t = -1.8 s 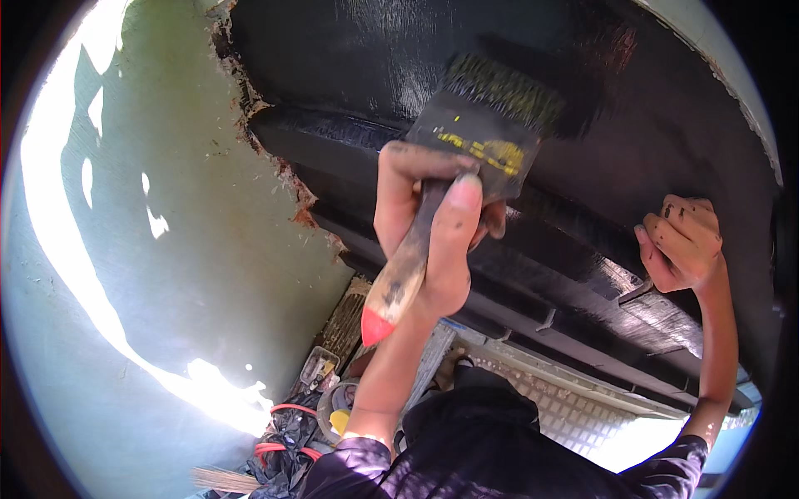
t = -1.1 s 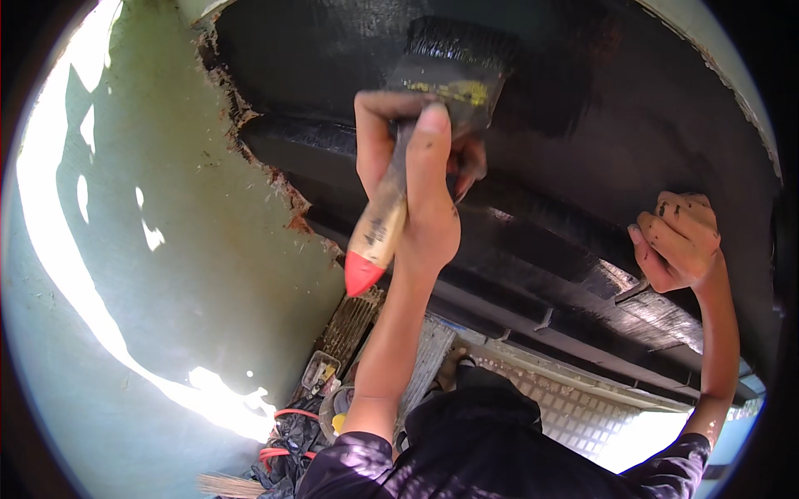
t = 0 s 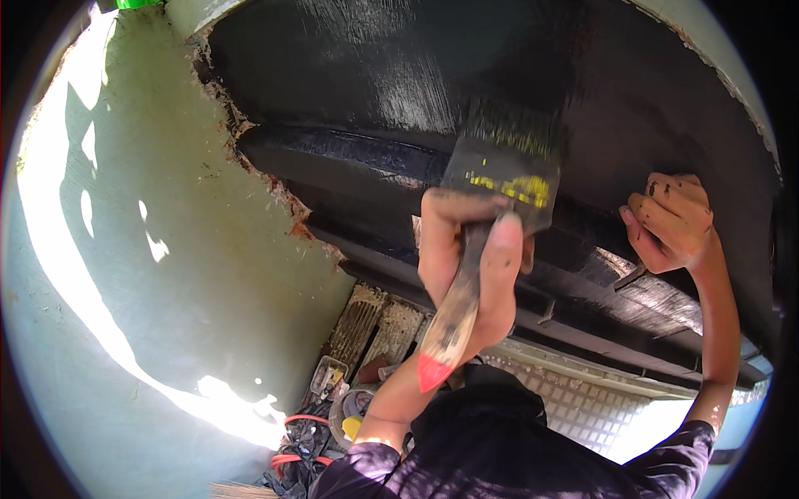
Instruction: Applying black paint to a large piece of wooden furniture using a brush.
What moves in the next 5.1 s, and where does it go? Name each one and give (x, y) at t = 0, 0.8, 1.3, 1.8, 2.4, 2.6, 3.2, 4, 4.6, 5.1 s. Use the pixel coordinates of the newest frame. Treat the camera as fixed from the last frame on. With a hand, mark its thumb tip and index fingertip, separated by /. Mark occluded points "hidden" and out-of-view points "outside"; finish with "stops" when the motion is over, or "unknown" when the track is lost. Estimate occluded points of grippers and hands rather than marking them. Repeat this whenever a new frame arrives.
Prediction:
wide paintbrush with red-tipped wooden handle: (489, 225) (501, 207) (402, 234) (401, 175) (371, 133) (400, 219) (541, 239) (575, 305) (641, 327) (573, 334)
left hand: (511, 216)/(496, 208) (526, 161)/(526, 178) (410, 199)/(425, 218) (387, 171)/(416, 156) (364, 130)/(381, 123) (402, 211)/(412, 204) (553, 238)/(552, 231) (602, 312)/(589, 285) (590, 367)/(675, 306) (397, 142)/(452, 76)
right hand: (634, 212)/(640, 215) (632, 210)/(640, 217) (631, 211)/(641, 218) (631, 210)/(639, 215) (631, 208)/(641, 215) (629, 208)/(641, 217) (709, 250)/(715, 245) (647, 330)/(640, 322) (607, 388)/(653, 347) (557, 358)/(588, 331)

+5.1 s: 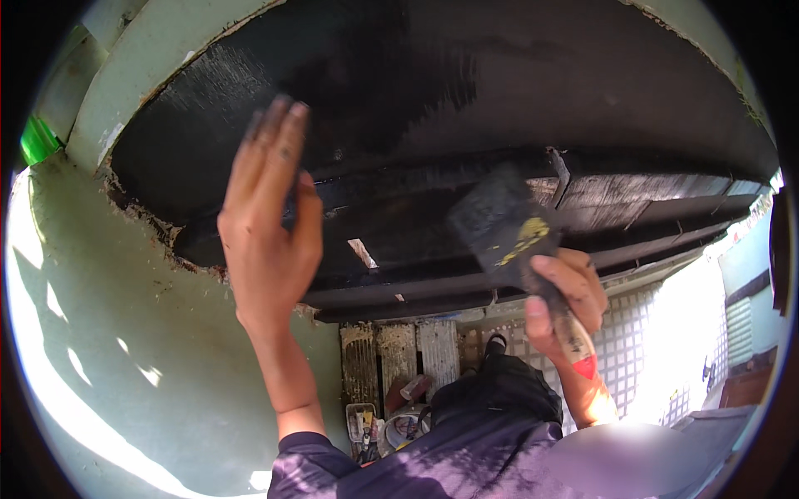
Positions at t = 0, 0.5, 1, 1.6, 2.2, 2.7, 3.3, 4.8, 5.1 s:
wide paintbrush with red-tipped wooden handle: (531, 264) (498, 253) (483, 267) (523, 119) (298, 130) (274, 183) (317, 156) (483, 104) (476, 100)
left hand: (295, 185)/(309, 110) (276, 127)/(268, 61) (271, 130)/(269, 58) (243, 121)/(245, 38) (183, 172)/(156, 116) (224, 226)/(218, 172) (256, 232)/(261, 192) (280, 43)/outside (278, 41)/outside
right hand: (529, 292)/(542, 255) (485, 282)/(500, 250) (472, 297)/(489, 270) (515, 144)/(547, 94) (300, 162)/(282, 111) (275, 205)/(246, 165) (328, 182)/(310, 148) (480, 148)/(481, 99) (468, 141)/(473, 82)

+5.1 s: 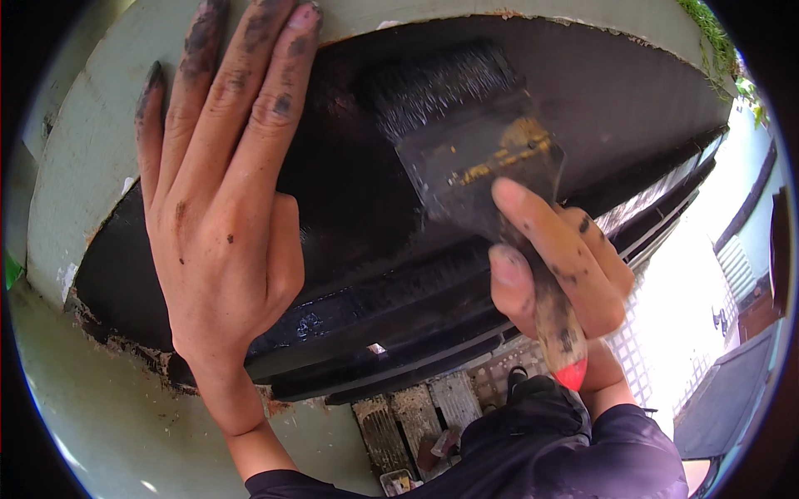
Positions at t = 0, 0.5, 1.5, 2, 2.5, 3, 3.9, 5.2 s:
wide paintbrush with red-tipped wooden handle: (506, 202) (498, 241) (553, 246) (486, 376) (385, 456) (247, 435) (348, 454) (539, 185)
left hand: (237, 147)/(315, 23) (250, 200)/(351, 20) (209, 180)/(310, 35) (438, 452)/(468, 429) (393, 450)/(375, 449) (238, 431)/(232, 435) (341, 458)/(330, 458) (556, 176)/(504, 156)
right hand: (500, 249)/(504, 182) (503, 267)/(506, 208) (544, 277)/(547, 240) (494, 387)/(484, 367) (413, 471)/(381, 464) (441, 431)/(415, 427) (489, 409)/(473, 406) (640, 124)/(624, 115)

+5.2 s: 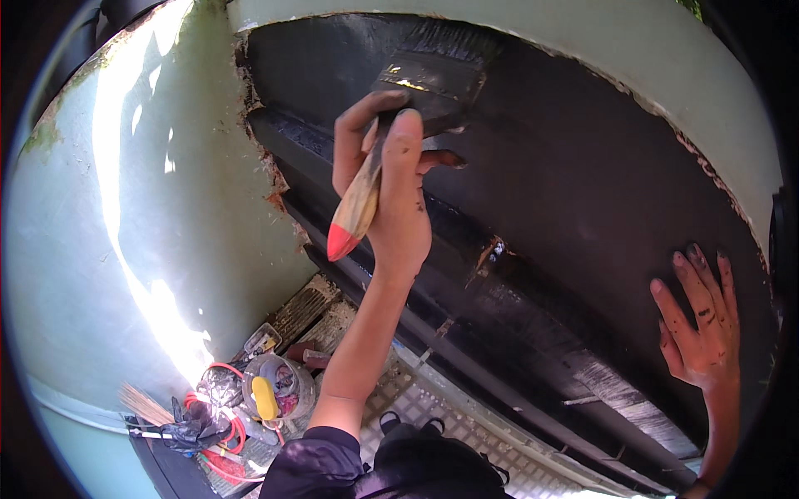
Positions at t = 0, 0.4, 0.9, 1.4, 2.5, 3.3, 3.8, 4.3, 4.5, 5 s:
wide paintbrush with red-tipped wooden handle: (399, 122) (430, 190) (442, 190) (451, 193) (460, 216) (466, 211) (419, 204) (416, 216) (430, 229) (424, 227)
left hand: (400, 116)/(393, 93) (432, 176)/(436, 155) (444, 183)/(451, 166) (466, 195)/(462, 175) (467, 222)/(468, 204) (478, 218)/(480, 202) (427, 208)/(433, 191) (426, 210)/(436, 201) (436, 225)/(447, 216) (427, 220)/(441, 217)
right hand: (679, 322)/(667, 285) (684, 320)/(669, 286) (688, 324)/(672, 288) (634, 274)/(606, 224) (632, 271)/(599, 219) (640, 268)/(602, 215) (646, 265)/(605, 214) (646, 259)/(607, 210) unknown

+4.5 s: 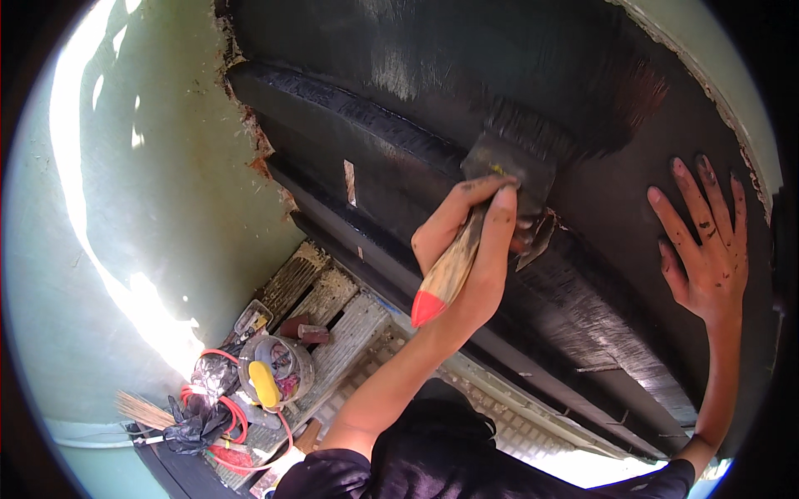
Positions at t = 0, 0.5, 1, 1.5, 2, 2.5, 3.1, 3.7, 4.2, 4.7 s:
wide paintbrush with red-tipped wooden handle: (493, 200) (485, 198) (434, 181) (411, 157) (381, 89) (405, 163) (375, 140) (353, 140) (459, 194) (481, 219)
left hand: (504, 196)/(509, 186) (493, 190)/(503, 186) (461, 136)/(464, 162) (465, 101)/(455, 147) (363, 60)/(408, 64) (414, 127)/(434, 133) (381, 112)/(409, 126) (375, 87)/(405, 114) (465, 158)/(480, 176) (508, 187)/(513, 207)

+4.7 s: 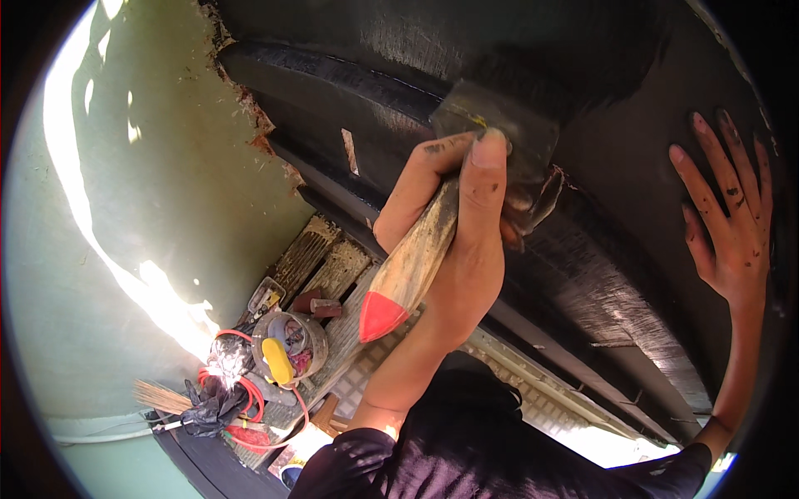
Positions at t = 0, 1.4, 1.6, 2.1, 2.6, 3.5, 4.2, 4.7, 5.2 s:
wide paintbrush with red-tipped wooden handle: (464, 177) (502, 182) (481, 202) (483, 260) (482, 367) outside outside outside outside
left hand: (492, 138)/(503, 162) (517, 148)/(517, 172) (507, 162)/(512, 190) (501, 262)/(490, 252) (474, 373)/(478, 365) outside/(545, 498) outside unknown
right hand: (709, 200)/(683, 149) (709, 200)/(680, 145) (708, 200)/(680, 145) (713, 242)/(700, 201) (467, 405)/(491, 369) outside outside outside outside

